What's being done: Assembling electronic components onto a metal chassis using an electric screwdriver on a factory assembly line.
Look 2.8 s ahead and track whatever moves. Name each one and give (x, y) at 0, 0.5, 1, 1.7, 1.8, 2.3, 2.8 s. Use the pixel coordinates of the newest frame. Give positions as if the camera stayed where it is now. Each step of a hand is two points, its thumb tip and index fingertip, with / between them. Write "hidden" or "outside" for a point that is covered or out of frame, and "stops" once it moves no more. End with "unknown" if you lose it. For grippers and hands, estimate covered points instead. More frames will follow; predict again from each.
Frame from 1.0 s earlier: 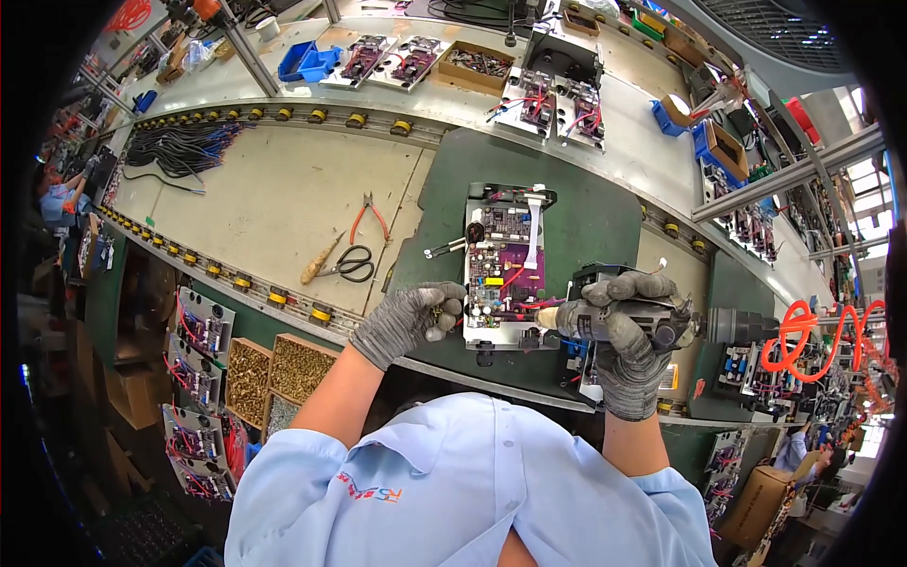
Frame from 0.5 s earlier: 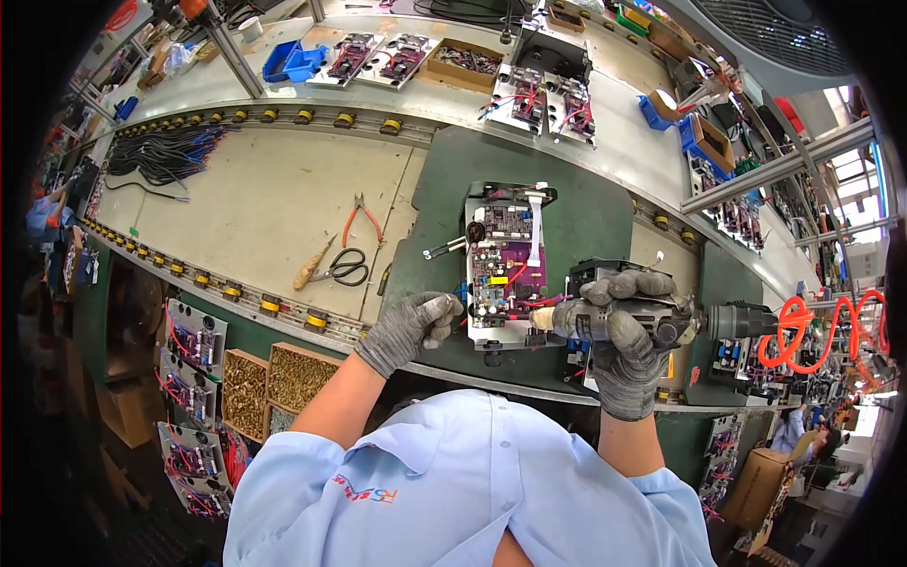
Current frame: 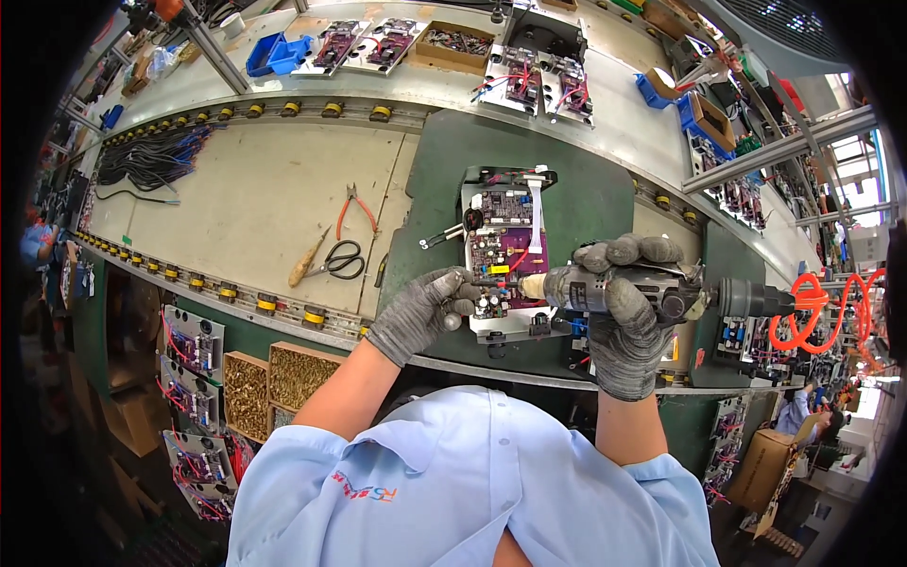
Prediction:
gray power screwdriver with orange hose: (633, 293) (626, 286) (648, 235) (594, 192) (583, 187) (568, 191) (629, 338)
left hand: (456, 273)/(468, 275) (455, 266)/(473, 284) (463, 269)/(473, 294) (476, 297)/(479, 303) (476, 297)/(478, 303) (442, 285)/(457, 292) (426, 303)/(442, 312)
right hand: (618, 298)/(650, 247) (612, 297)/(643, 238) (633, 225)/(641, 193) (550, 191)/(559, 162) (540, 188)/(548, 157) (520, 202)/(528, 168) (603, 346)/(630, 297)

